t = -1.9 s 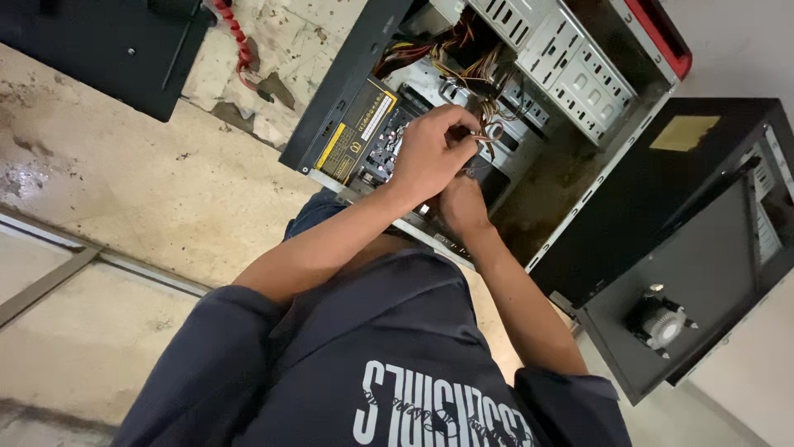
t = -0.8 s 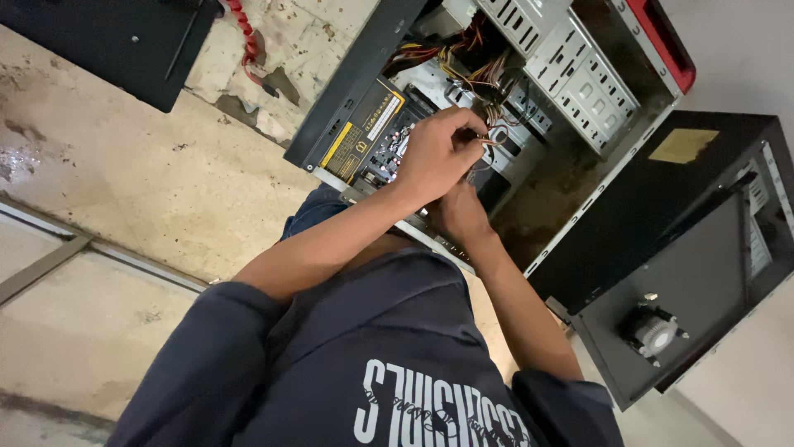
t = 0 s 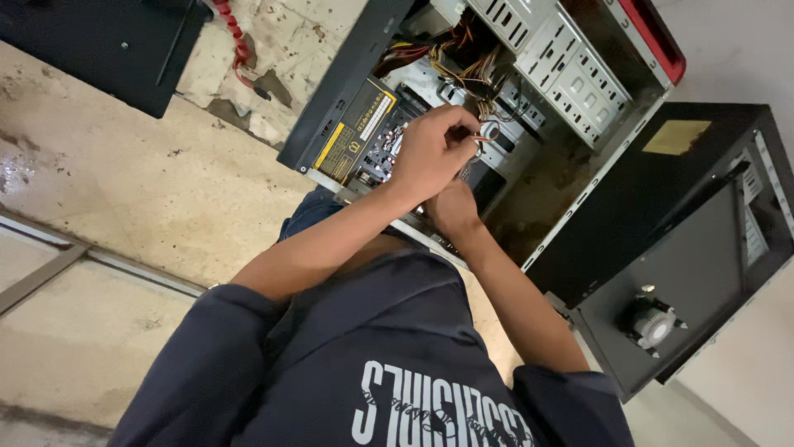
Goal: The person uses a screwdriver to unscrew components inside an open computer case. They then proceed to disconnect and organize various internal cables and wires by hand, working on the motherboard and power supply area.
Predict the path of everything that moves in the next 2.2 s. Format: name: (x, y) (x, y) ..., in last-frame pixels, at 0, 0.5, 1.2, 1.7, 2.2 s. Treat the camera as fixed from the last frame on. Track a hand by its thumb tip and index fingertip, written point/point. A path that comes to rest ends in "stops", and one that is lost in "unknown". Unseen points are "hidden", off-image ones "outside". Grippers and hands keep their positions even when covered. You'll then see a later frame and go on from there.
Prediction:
bundle of multicolored wires with connectors: (479, 137) (482, 139) (495, 180) stops
left hand: (471, 139)/(480, 128) (476, 145)/(482, 134) (487, 182)/(492, 182) (482, 186)/(488, 181) (480, 186)/(488, 184)
right hand: (434, 193)/(434, 198) (430, 190)/(432, 195) (480, 195)/(489, 184) (490, 198)/(488, 197) (490, 197)/(485, 198)

